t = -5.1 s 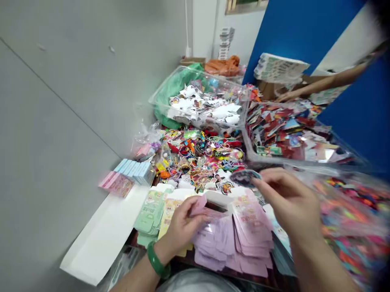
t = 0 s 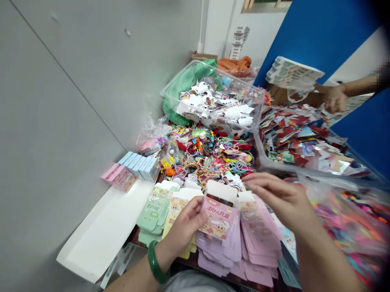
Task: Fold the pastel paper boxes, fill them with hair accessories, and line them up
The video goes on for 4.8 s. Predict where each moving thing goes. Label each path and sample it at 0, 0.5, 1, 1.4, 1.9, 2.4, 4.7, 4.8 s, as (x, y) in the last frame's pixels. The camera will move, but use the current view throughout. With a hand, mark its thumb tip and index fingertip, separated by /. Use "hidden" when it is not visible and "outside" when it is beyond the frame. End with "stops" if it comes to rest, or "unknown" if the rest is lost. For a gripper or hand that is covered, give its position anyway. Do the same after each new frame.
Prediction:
pink paper box: (218, 217) (221, 218) (226, 215) (229, 213) (229, 214) (230, 216) (127, 180) (127, 180)
pink paper box: (258, 222) (258, 222) (258, 222) (258, 222) (258, 222) (258, 222) hidden (234, 212)
small yellow trinket: hidden (228, 166) (244, 175) (230, 217) hidden hidden hidden hidden
left hand: (211, 213)/(214, 205) (220, 230)/(216, 212) unknown
right hand: (248, 186)/(243, 187) (226, 166)/(229, 169) (240, 175)/(242, 172) (250, 215)/(246, 207) (240, 213)/(236, 212) (240, 217)/(236, 211) unknown

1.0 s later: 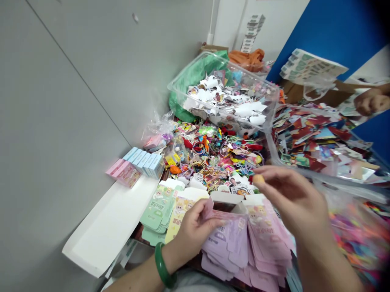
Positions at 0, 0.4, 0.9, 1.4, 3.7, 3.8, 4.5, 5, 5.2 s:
pink paper box: (234, 220) (237, 218) (237, 218) (238, 221) (131, 176) stops
pink paper box: (265, 227) (265, 227) (265, 227) (265, 227) hidden (247, 221) (244, 237) (239, 253) (246, 258)
small yellow trinket: (258, 179) (238, 222) hidden hidden hidden hidden hidden hidden hidden
right hand: (253, 179)/(255, 176) (262, 224)/(258, 214) (251, 219)/(245, 217) (251, 224)/(245, 216) unknown

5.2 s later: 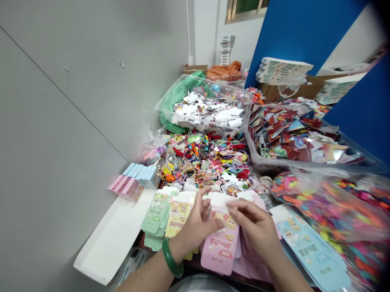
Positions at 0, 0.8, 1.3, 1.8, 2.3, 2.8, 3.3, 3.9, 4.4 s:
pink paper box: (221, 238) (218, 237) (216, 238) (224, 228) (214, 210) (219, 214) (212, 213) (207, 208) (216, 207)
green picture card: hidden hidden hidden hidden (271, 146) (233, 184) (216, 205) (210, 199) (217, 200)
black and white sticker: hidden hidden hidden hidden hidden hidden (229, 177) (228, 162) (226, 192)
left hand: (227, 223)/(216, 194) (232, 241)/(229, 230) (230, 235)/(228, 227) (221, 235)/(225, 224) (214, 216)/(211, 200) (222, 216)/(220, 201) (212, 220)/(208, 201) (208, 216)/(205, 197) (216, 216)/(212, 197)
right hand: (230, 210)/(227, 208) (229, 215)/(225, 216) (225, 218)/(221, 207) (226, 201)/(225, 207) (269, 144)/(275, 147) (244, 184)/(243, 173) (232, 177)/(230, 178) (235, 159)/(236, 163) (239, 191)/(236, 192)

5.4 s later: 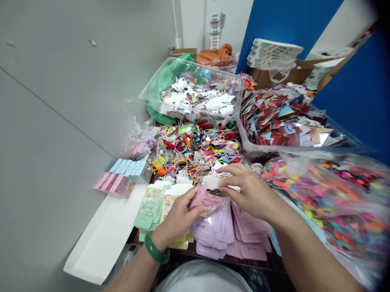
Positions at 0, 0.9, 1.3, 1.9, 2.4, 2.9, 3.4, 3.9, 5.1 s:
pink paper box: (207, 200) (225, 200) (223, 206) (208, 207) (197, 204) (192, 205) (189, 194) (193, 199) (212, 206)
small orange hair accessory: hidden (351, 171) (372, 165) (210, 191) hidden hidden hidden hidden hidden
red hair accessory: hidden hidden hidden hidden hidden (204, 154) (211, 172) (221, 199) hidden
left hand: (210, 208)/(209, 187) (215, 197)/(208, 188) (215, 201)/(210, 191) (214, 210)/(211, 194) (206, 206)/(204, 194) (204, 211)/(203, 200) (203, 198)/(200, 188) (207, 201)/(203, 191) (218, 209)/(214, 196)
right hand: (221, 187)/(218, 193) (339, 176)/(354, 181) (368, 161)/(380, 165) (223, 194)/(212, 198) (211, 175)/(208, 178) (200, 155)/(203, 157) (198, 172)/(199, 169) (216, 194)/(202, 188) (233, 192)/(233, 191)

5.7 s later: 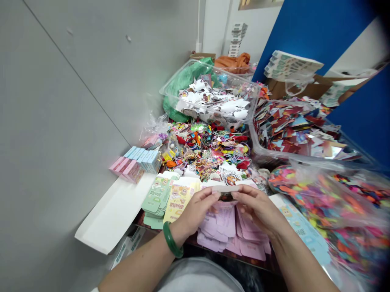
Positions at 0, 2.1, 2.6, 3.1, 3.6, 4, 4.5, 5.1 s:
pink paper box: (225, 198) (136, 169) (136, 173) stops
pink paper box: (250, 223) (250, 223) (254, 214) (258, 239) (244, 249) (233, 238) (226, 256) (222, 251)
left hand: (220, 193)/(225, 188) (135, 174)/(136, 173) (155, 173)/(150, 166) (233, 220)/(235, 206) (239, 230)/(241, 208) (233, 220)/(214, 187) (220, 203)/(211, 200) (231, 243)/(230, 231)

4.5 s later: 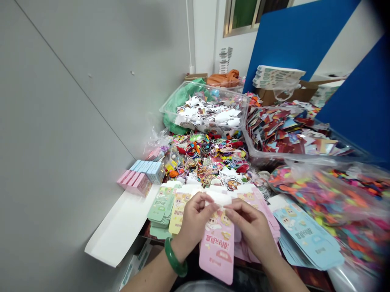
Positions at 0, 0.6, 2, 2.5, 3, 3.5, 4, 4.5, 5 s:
pink paper box: (218, 239) (216, 237) (221, 202) (223, 204) (216, 203) (219, 207) (216, 207) (238, 218) (227, 212)
blue and yellow picture card: hidden hidden hidden hidden (284, 129) (229, 178) (215, 200) (238, 213) (229, 204)
left hand: (219, 204)/(211, 203) (232, 241)/(232, 232) (219, 212)/(217, 197) (221, 215)/(219, 200) (218, 209)/(216, 197) (223, 208)/(221, 200) (214, 210)/(211, 197) (234, 226)/(231, 206) (227, 219)/(224, 201)
right hand: (225, 209)/(224, 211) (224, 216)/(225, 216) (264, 139)/(266, 141) unknown

